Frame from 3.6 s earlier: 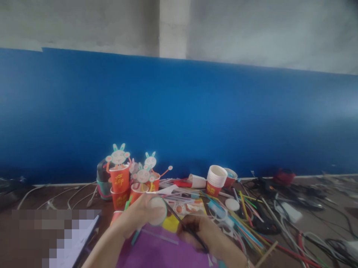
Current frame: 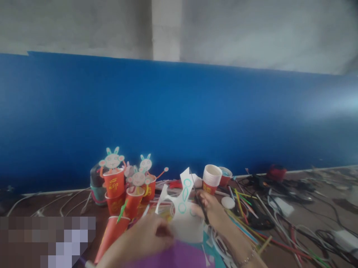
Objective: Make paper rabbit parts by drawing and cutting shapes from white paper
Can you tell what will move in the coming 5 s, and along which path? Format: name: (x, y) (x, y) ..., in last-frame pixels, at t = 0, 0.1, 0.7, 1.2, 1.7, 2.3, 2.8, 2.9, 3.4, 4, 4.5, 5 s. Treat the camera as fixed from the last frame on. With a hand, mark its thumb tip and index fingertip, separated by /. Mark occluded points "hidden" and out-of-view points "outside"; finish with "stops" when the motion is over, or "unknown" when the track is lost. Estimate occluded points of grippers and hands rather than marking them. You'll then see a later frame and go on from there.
black-handled scissors: (201, 204) (197, 204) (207, 194) (201, 198) (177, 224) (179, 215) (178, 214) stops
white paper sheet with green outlines: (183, 212) (180, 217) (170, 203) (164, 188) (157, 186) (170, 190) stops
left hand: (171, 241)/(173, 245) (169, 223)/(170, 223) (161, 194)/(157, 202) (155, 187)/(152, 196) (150, 189)/(148, 197) (165, 197)/(164, 211) (166, 198)/(166, 207) (166, 197)/(166, 207) (167, 199)/(166, 206) (166, 199)/(166, 206) (166, 199)/(165, 203) (165, 198)/(163, 205)
right hand: (194, 207)/(191, 201) (193, 213)/(189, 205) (194, 193)/(196, 186) (188, 197)/(189, 193) (171, 240)/(174, 241) (169, 218)/(171, 222) (168, 217)/(173, 226) (168, 218)/(173, 227) (169, 216)/(173, 224) (168, 215)/(175, 224) (169, 214)/(176, 225) (169, 215)/(177, 226)

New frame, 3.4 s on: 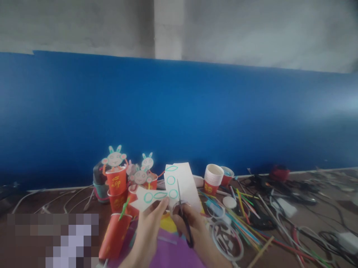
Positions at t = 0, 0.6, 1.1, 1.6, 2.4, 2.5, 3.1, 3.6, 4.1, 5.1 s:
black-handled scissors: (182, 211) (182, 211) (182, 211) (182, 211) (180, 213) (180, 214) (181, 215) (180, 217) (179, 220) (180, 216)
white paper sheet with green outlines: (173, 190) (174, 190) (174, 190) (174, 190) (169, 190) (169, 190) (169, 190) (166, 192) (164, 194) (168, 191)
left hand: (170, 198)/(169, 204) (169, 197)/(169, 204) (169, 197)/(168, 202) (168, 197)/(166, 203) (170, 195)/(166, 217) (170, 195)/(166, 217) (169, 194)/(161, 217) (170, 197)/(156, 213) (167, 199)/(154, 214) (155, 186)/(156, 195)
right hand: (172, 215)/(176, 222) (171, 213)/(177, 222) (172, 212)/(178, 223) (171, 213)/(179, 225) (169, 218)/(177, 227) (169, 218)/(177, 227) (171, 220)/(177, 231) (170, 226)/(178, 233) (170, 232)/(176, 235) (171, 223)/(175, 230)

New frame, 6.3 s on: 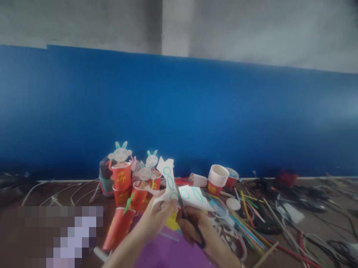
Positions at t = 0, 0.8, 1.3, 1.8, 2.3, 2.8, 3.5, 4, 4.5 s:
left hand: (178, 196)/(180, 202) (177, 199)/(182, 203) (179, 198)/(182, 203) (179, 200)/(182, 207) (177, 199)/(180, 207) (175, 202)/(177, 213) (175, 204)/(172, 216) (176, 204)/(176, 216) (174, 206)/(172, 216)
right hand: (176, 219)/(181, 226) (174, 223)/(179, 227) (175, 224)/(178, 226) (175, 224)/(178, 225) (174, 224)/(178, 226) (174, 225)/(178, 227) (176, 231)/(179, 231) stops

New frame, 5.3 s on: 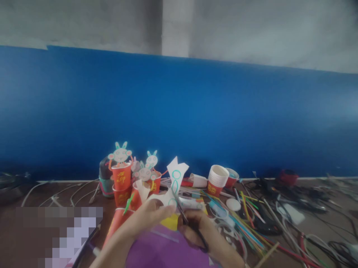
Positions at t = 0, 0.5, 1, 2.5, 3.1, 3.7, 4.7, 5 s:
white paper sheet with green outlines: (175, 187) (183, 182) (185, 184) (192, 186) (192, 193) (191, 200) (191, 207) (190, 208)
left hand: (177, 210)/(165, 218) (180, 199)/(179, 195) (179, 200)/(181, 201) (179, 203)/(174, 218) (182, 198)/(176, 212) (181, 198)/(173, 208) (179, 199)/(179, 212) (178, 199)/(176, 208)
right hand: (174, 228)/(182, 233) (177, 222)/(184, 230) (176, 223)/(183, 229) (179, 212)/(185, 227) (175, 219)/(181, 226) (176, 223)/(184, 227) stops

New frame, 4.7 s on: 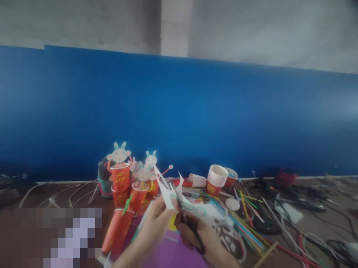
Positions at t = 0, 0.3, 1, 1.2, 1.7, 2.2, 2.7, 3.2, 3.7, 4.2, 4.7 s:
black-handled scissors: (182, 215) (182, 215) (183, 218) (187, 210) (198, 202) (197, 208) (186, 218) stops
white paper sheet with green outlines: (190, 207) (189, 208) (189, 205) (180, 204) (184, 225) (188, 227) (183, 216) (183, 215) (182, 215) (184, 217) (185, 219)
left hand: (178, 199)/(178, 212) (177, 199)/(175, 208) (174, 205)/(163, 216) (172, 203)/(166, 215) (182, 201)/(183, 207) (185, 204)/(180, 215) (180, 199)/(181, 211) (180, 200)/(182, 211) (180, 201)/(183, 209) stops
right hand: (173, 225)/(179, 230) (172, 225)/(179, 231) (173, 229)/(179, 232) (182, 210)/(184, 225) (190, 204)/(194, 216) (184, 211)/(184, 209) (174, 225)/(175, 219) (175, 224)/(178, 223) (177, 225)/(178, 225) (176, 223)/(179, 226) (174, 220)/(179, 225)

